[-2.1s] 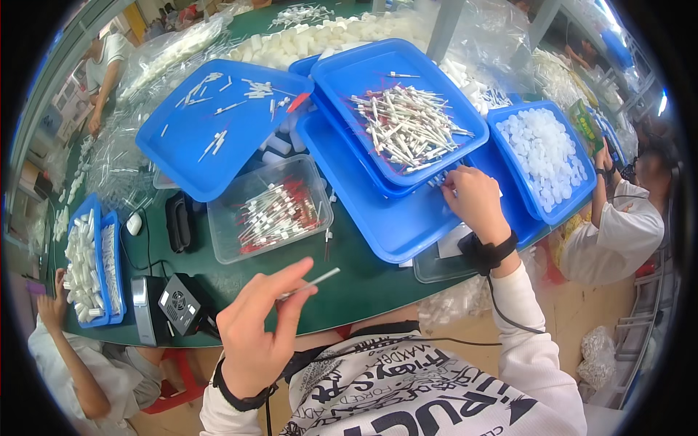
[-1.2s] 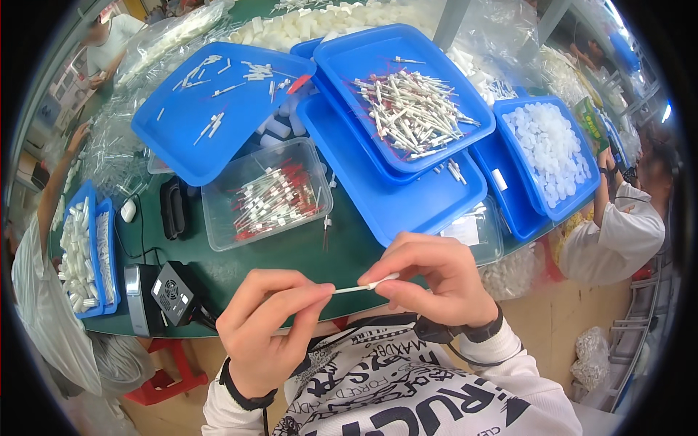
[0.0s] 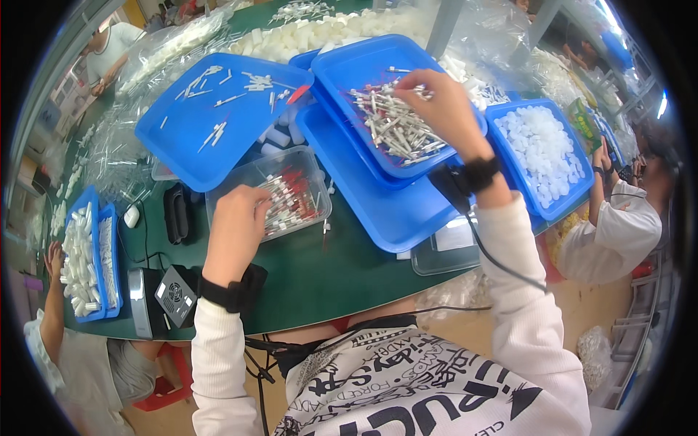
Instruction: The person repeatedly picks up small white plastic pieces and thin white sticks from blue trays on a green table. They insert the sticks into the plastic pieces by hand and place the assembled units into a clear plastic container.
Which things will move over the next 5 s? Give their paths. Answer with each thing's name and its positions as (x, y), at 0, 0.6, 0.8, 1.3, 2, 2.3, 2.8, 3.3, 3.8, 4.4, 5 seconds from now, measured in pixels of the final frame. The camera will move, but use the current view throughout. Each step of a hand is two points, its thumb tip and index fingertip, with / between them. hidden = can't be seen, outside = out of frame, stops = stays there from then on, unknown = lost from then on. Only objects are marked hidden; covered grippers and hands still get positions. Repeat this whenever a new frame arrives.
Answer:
thin white stick with collar: hidden hidden hidden (304, 265) (292, 268) (292, 267) (323, 264) (336, 286) (341, 306) (342, 316) (406, 121)
small white plastic tip piece: hidden hidden hidden hidden (333, 291) (326, 288) (342, 262) (347, 277) (354, 305) (353, 311) hidden
left hand: (268, 208)/(266, 196) (258, 193)/(258, 184) (256, 188)/(252, 172) (271, 233)/(270, 223) (245, 240)/(243, 226) (247, 239)/(244, 228) (303, 262)/(300, 253) (334, 293)/(331, 277) (337, 308)/(333, 292) (327, 313)/(338, 300) (271, 212)/(267, 197)
right hand: (399, 96)/(402, 89) (451, 183)/(453, 178) (450, 177)/(456, 178) (447, 187)/(447, 181) (335, 299)/(320, 284) (328, 297)/(313, 281) (349, 265)/(347, 252) (358, 279)/(356, 267) (362, 315)/(361, 295) (359, 313)/(359, 298) (391, 122)/(391, 116)

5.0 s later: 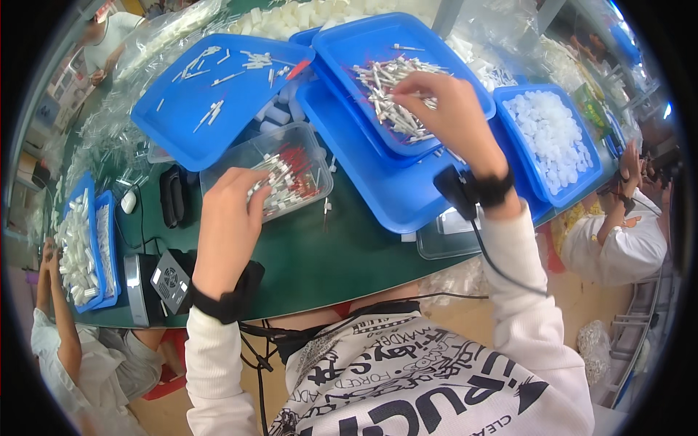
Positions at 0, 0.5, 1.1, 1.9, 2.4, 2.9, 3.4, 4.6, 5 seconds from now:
thin white stick with collar: hidden hidden (298, 255) (330, 277) (340, 289) (341, 290) (348, 289) hidden hidden
small white plastic tip piece: hidden hidden hidden (350, 273) (352, 284) (357, 288) (368, 285) hidden hidden
left hand: (268, 191)/(264, 176) (274, 188)/(270, 182) (248, 241)/(250, 232) (312, 277)/(306, 274) (328, 292)/(328, 285) (333, 296)/(328, 284) (330, 293)/(331, 286) (268, 166)/(262, 168) (259, 167)/(260, 169)
right hand: (397, 97)/(397, 90) (470, 156)/(471, 153) (449, 190)/(451, 180) (368, 277)/(356, 261) (359, 285)/(356, 271) (379, 302)/(364, 284) (362, 298)/(357, 263) (460, 159)/(461, 158) (470, 173)/(468, 165)

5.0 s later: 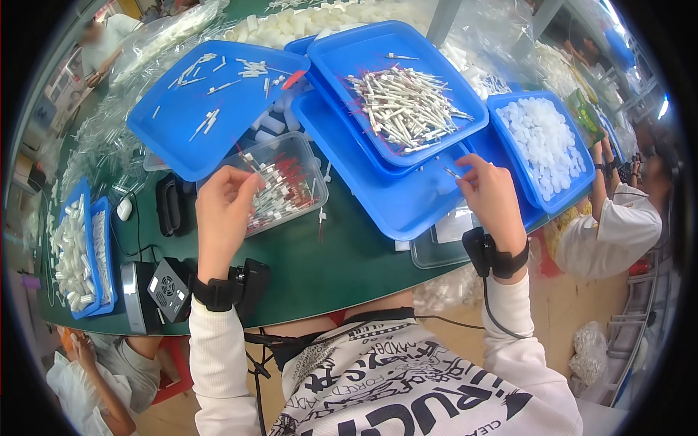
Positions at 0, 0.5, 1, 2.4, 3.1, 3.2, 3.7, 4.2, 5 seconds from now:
white plastic tip piece with red wire: (452, 172) (427, 185) (325, 176) (432, 197) stops
thin white stick with collar: hidden hidden hidden (320, 247) (331, 277) (329, 280) (340, 286) stops
small white plastic tip piece: hidden hidden hidden hidden (384, 272) (389, 265) (392, 266) (396, 269) (353, 284)
left hand: (254, 176)/(254, 178) (257, 182)/(253, 161) (233, 184)/(237, 165) (299, 254)/(296, 245) (307, 288)/(280, 268) (306, 293)/(278, 273) (314, 297)/(292, 280) (319, 295)/(301, 281) (334, 285)/(331, 275)
right hand: (463, 181)/(461, 173) (440, 193)/(434, 184) (338, 183)/(334, 173) (422, 172)/(429, 166) (391, 275)/(379, 259) (387, 273)/(376, 257) (394, 273)/(383, 260) (396, 275)/(386, 263) (363, 289)/(357, 280)

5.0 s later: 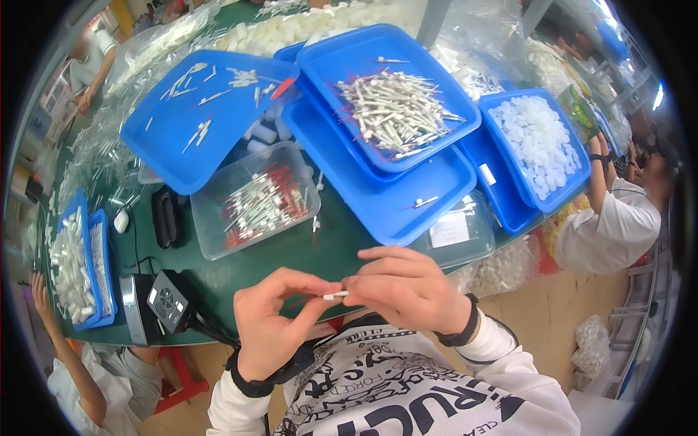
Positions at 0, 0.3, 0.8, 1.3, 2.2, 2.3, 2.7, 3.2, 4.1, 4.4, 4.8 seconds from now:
thin white stick with collar: (334, 295) (338, 249) hidden hidden hidden hidden hidden hidden hidden hidden hidden
left hand: (328, 294)/(324, 285) (340, 274)/(323, 226) (262, 217)/(263, 211) (248, 205)/(246, 194) (406, 212)/(411, 196) (410, 216)/(414, 200) (412, 222)/(416, 205) (359, 181)/(365, 168) (261, 219)/(269, 200) (260, 207)/(261, 198) (252, 197)/(250, 189)
right hand: (356, 297)/(349, 289) (371, 245)/(361, 233) (397, 96)/(402, 91) (601, 129)/(600, 128) (573, 121)/(576, 118) (573, 123)/(576, 121) (572, 127)/(575, 126) (575, 124)/(579, 123) (582, 123)/(581, 119) stops

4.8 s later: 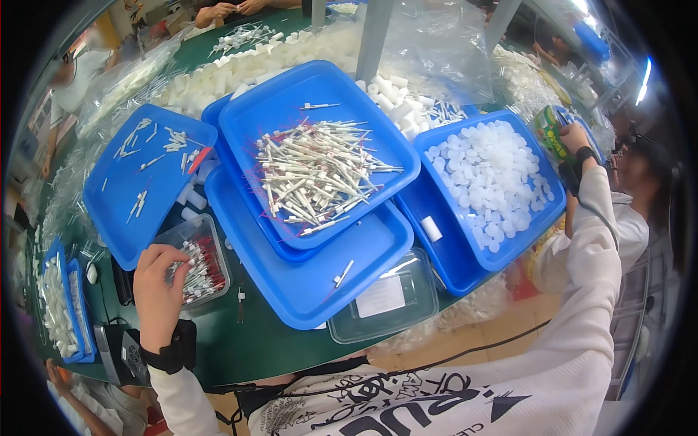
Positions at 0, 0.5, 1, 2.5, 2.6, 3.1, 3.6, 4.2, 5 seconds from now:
thin white stick with collar: (183, 263) (181, 270) (185, 284) (234, 383) (215, 409) (307, 419) (187, 336) (214, 332) (202, 319)
left hand: (185, 268)/(182, 261) (181, 271)/(178, 265) (186, 292)/(186, 289) (239, 400)/(244, 412) (233, 421)/(235, 431) outside (183, 355)/(201, 353) (210, 331)/(212, 322) (195, 320)/(190, 314)
right hand: (560, 136)/(560, 132) (567, 134)/(567, 131) (523, 279)/(524, 272) (296, 365)/(242, 365) (301, 353)/(247, 356) (263, 339)/(215, 360) (347, 317)/(286, 325) (339, 178)/(337, 163) (338, 197)/(340, 185)

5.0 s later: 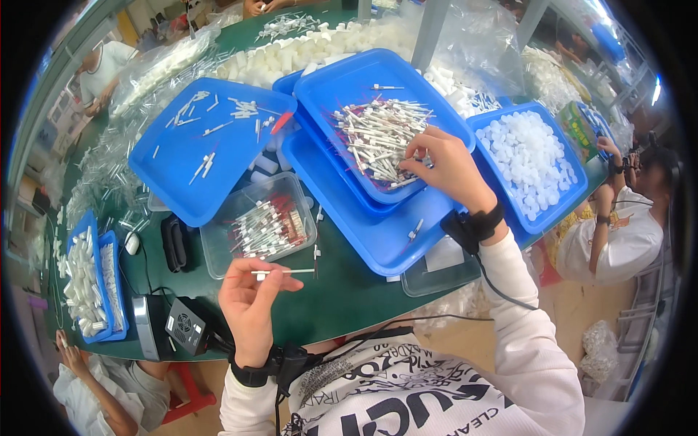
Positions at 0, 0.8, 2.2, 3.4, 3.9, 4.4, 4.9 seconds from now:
thin white stick with collar: (284, 272) (311, 277) (317, 317) (328, 322) (337, 313) (396, 122) hidden
small white plastic tip piece: hidden (414, 211) (363, 306) (338, 317) (353, 309) hidden hidden
left hand: (276, 273)/(270, 268) (294, 285)/(298, 273) (302, 325)/(305, 315) (324, 321)/(329, 310) (329, 319)/(330, 302) (260, 231)/(259, 225) (259, 234)/(259, 229)
right hand: (409, 164)/(411, 154) (403, 218)/(405, 208) (360, 311)/(349, 300) (352, 322)/(348, 313) (344, 325)/(343, 301) (388, 125)/(394, 117) (427, 188)/(436, 182)

